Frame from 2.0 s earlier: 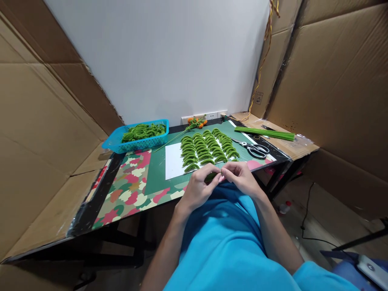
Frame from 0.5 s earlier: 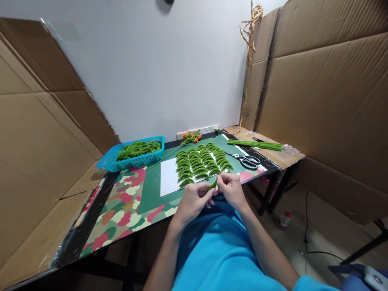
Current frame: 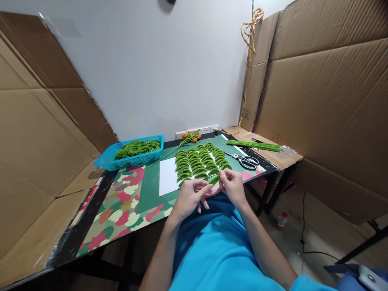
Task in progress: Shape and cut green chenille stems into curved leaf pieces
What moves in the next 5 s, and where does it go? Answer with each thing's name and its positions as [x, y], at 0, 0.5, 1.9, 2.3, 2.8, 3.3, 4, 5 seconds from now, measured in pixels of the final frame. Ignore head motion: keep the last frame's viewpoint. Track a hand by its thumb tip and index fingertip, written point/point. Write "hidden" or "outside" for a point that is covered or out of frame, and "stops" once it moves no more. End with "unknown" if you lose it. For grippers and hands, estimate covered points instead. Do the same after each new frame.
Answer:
left hand: [216, 185]/[211, 189] [216, 189]/[211, 193] [213, 181]/[204, 188] [214, 182]/[207, 191] [210, 182]/[205, 192] [211, 180]/[206, 190] [212, 182]/[206, 195] [208, 178]/[205, 187]
right hand: [220, 169]/[223, 184] [215, 173]/[219, 191] [214, 174]/[209, 172] [212, 176]/[208, 175] [211, 180]/[209, 178] [214, 178]/[213, 174] stops

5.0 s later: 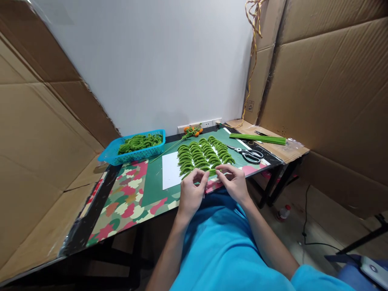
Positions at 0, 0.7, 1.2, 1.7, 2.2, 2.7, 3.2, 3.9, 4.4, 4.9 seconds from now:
curved green chenille leaf piece: [213, 171] [208, 169] [212, 170] [212, 171] [215, 173] [216, 170] [232, 165] [229, 166] stops
left hand: [210, 172]/[207, 181] [206, 170]/[203, 176] [209, 172]/[206, 176] [211, 174]/[208, 173] [216, 178]/[212, 174] [215, 175]/[215, 177] [212, 174]/[214, 179] [210, 174]/[213, 179] [209, 175]/[211, 184] [210, 176]/[213, 183]
right hand: [216, 171]/[215, 169] [226, 164]/[223, 164] [220, 168]/[220, 176] [215, 175]/[214, 171] [218, 173]/[215, 168] [218, 172]/[217, 168] [234, 159]/[234, 159] [240, 160]/[237, 159] [242, 170]/[236, 169] [243, 171]/[236, 170]

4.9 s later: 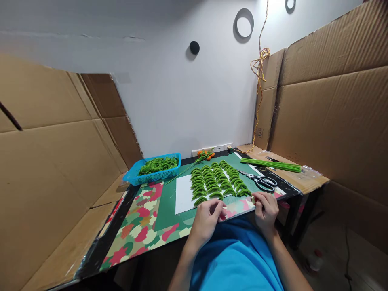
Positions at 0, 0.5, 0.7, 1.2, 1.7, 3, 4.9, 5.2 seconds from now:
left hand: [225, 201]/[228, 209] [225, 200]/[226, 199] [225, 201]/[228, 204] [228, 203]/[230, 208] [228, 200]/[229, 205] [228, 202]/[230, 209] [225, 201]/[222, 183] [218, 198]/[214, 177]
right hand: [259, 198]/[251, 197] [259, 198]/[251, 197] [259, 198]/[251, 197] [259, 198]/[252, 197] [259, 196]/[252, 196] [259, 197]/[252, 197] [213, 242]/[200, 214] [246, 189]/[235, 178]

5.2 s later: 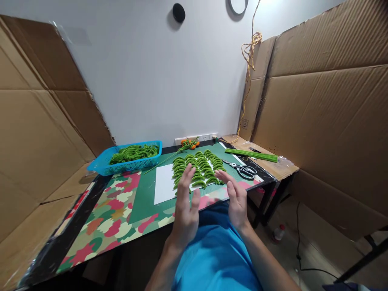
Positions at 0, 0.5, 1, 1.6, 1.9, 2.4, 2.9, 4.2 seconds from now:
left hand: [199, 189]/[196, 168] [231, 202]/[235, 171] [154, 152]/[154, 148] [158, 156]/[162, 152] [167, 162]/[170, 156] [167, 167]/[170, 156] [168, 168]/[173, 163] [168, 168]/[172, 166]
right hand: [228, 180]/[217, 169] [232, 179]/[209, 173] [232, 179]/[237, 195] [250, 160]/[248, 168] [256, 150]/[254, 151] [251, 157]/[251, 151] [256, 156]/[255, 150] [254, 153]/[250, 154]

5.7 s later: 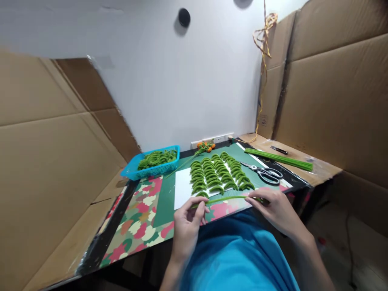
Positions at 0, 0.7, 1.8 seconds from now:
long green chenille stem: [229, 197] [244, 186] [260, 185]
left hand: [205, 201]/[207, 200] [232, 211]/[236, 212] [256, 235]/[251, 230]
right hand: [246, 198]/[245, 200] [255, 185]/[237, 200] [264, 184]/[255, 200]

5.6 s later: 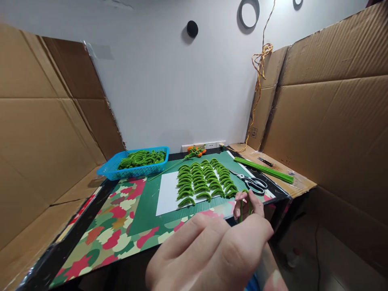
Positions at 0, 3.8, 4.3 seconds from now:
right hand: [249, 190]/[240, 200] [249, 197]/[241, 208] [250, 197]/[242, 207]

